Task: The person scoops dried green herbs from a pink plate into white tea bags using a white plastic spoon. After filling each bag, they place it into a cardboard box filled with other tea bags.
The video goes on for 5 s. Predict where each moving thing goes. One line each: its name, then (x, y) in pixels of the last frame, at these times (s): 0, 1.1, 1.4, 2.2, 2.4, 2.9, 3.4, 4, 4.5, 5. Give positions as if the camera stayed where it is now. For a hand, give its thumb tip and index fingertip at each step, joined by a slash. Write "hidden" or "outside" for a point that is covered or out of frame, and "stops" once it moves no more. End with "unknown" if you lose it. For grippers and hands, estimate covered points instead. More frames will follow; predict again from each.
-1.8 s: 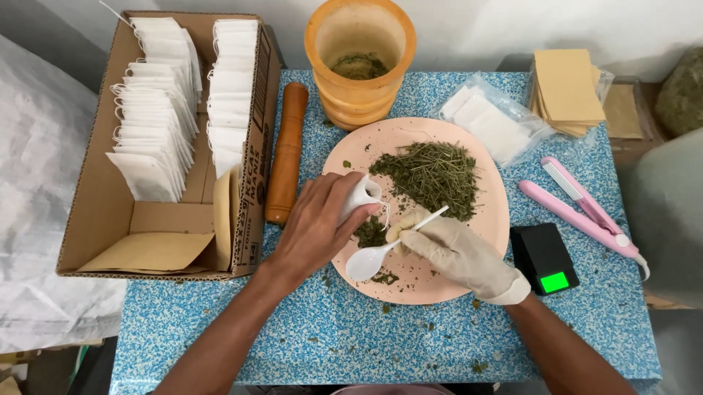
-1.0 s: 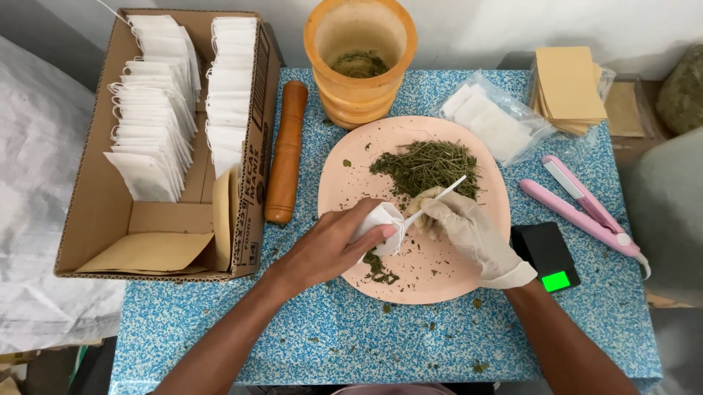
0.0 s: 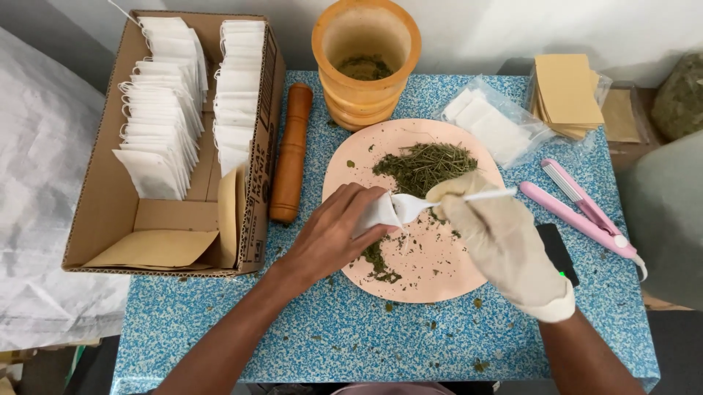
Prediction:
white plastic spoon: (444, 202) (424, 210) (429, 208) (444, 204) (445, 221) (416, 203) (418, 231) (452, 196) (443, 204) (425, 226)
white drawstring tea bag: (377, 214) (378, 225) (376, 222) (376, 217) (372, 212) (365, 203) (370, 214) (366, 209) (376, 211) (366, 203)
left hand: (391, 231)/(385, 190) (388, 232)/(391, 210) (389, 225)/(389, 198) (390, 233)/(386, 192) (389, 226)/(384, 190) (379, 211)/(374, 182) (381, 221)/(380, 201) (382, 222)/(379, 191) (388, 225)/(385, 190) (385, 220)/(369, 181)
right hand: (449, 203)/(429, 205) (433, 194)/(417, 205) (437, 195)/(420, 205) (451, 204)/(430, 203) (448, 234)/(431, 216) (419, 202)/(402, 198) (425, 213)/(414, 222) (472, 180)/(449, 189) (444, 212)/(427, 201) (425, 248)/(422, 212)

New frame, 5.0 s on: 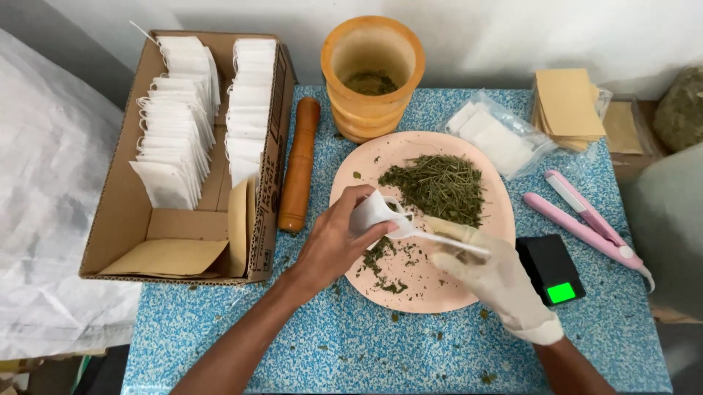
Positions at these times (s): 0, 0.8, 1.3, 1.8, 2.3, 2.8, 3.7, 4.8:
white drawstring tea bag: (372, 214) (393, 215) (390, 208) (398, 207) (404, 216) (566, 247) (548, 251) (428, 204)
left hand: (391, 230)/(375, 193) (385, 211)/(386, 214) (374, 201)/(372, 208) (373, 199)/(375, 196) (397, 228)/(389, 224) (431, 247)/(439, 234) (417, 229)/(422, 216) (426, 211)/(408, 212)
right hand: (431, 258)/(428, 222) (415, 204)/(407, 188) (391, 203)/(387, 181) (383, 226)/(390, 207) (394, 225)/(395, 194) (579, 227)/(576, 237) (573, 241)/(603, 249) (446, 194)/(447, 177)

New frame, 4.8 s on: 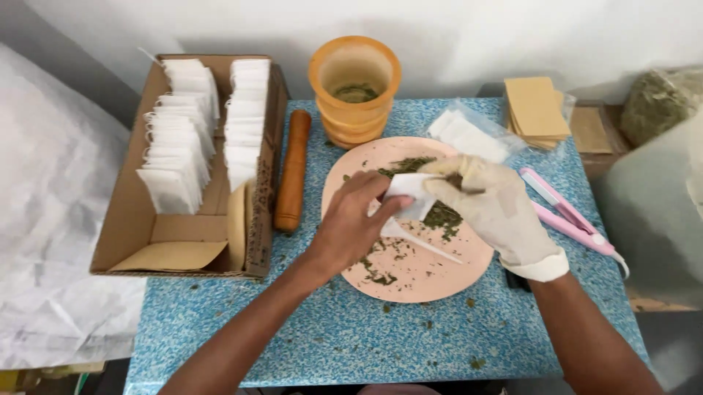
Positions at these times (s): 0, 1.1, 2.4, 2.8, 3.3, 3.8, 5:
white drawstring tea bag: (410, 195) (179, 189) (328, 180) (183, 171) (178, 198) (172, 194) (176, 192)
left hand: (408, 202)/(392, 204) (174, 200)/(155, 123) (309, 186)/(306, 186) (153, 169)/(164, 164) (170, 213)/(149, 162) (169, 214)/(155, 153) (193, 196)/(157, 131)
right hand: (426, 185)/(426, 171) (190, 178)/(182, 172) (334, 176)/(326, 158) (184, 176)/(175, 146) (175, 183)/(184, 179) (181, 182)/(169, 164) (215, 198)/(229, 202)

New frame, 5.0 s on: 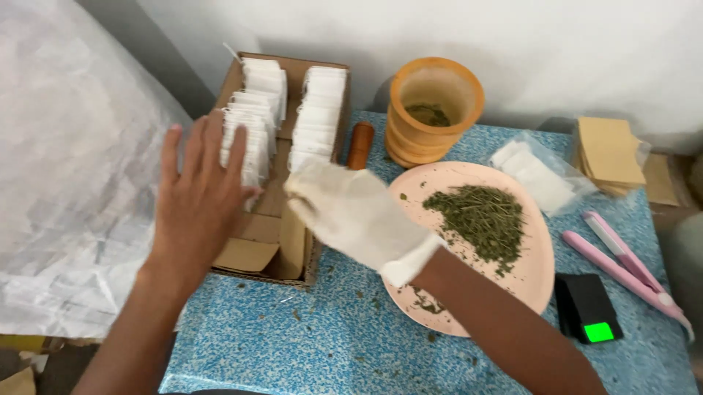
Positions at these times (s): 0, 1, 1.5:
left hand: (257, 193)/(240, 127) (450, 244)/(443, 212) (452, 246)/(443, 214)
right hand: (289, 201)/(297, 206) (491, 245)/(500, 216) (499, 249)/(504, 221)

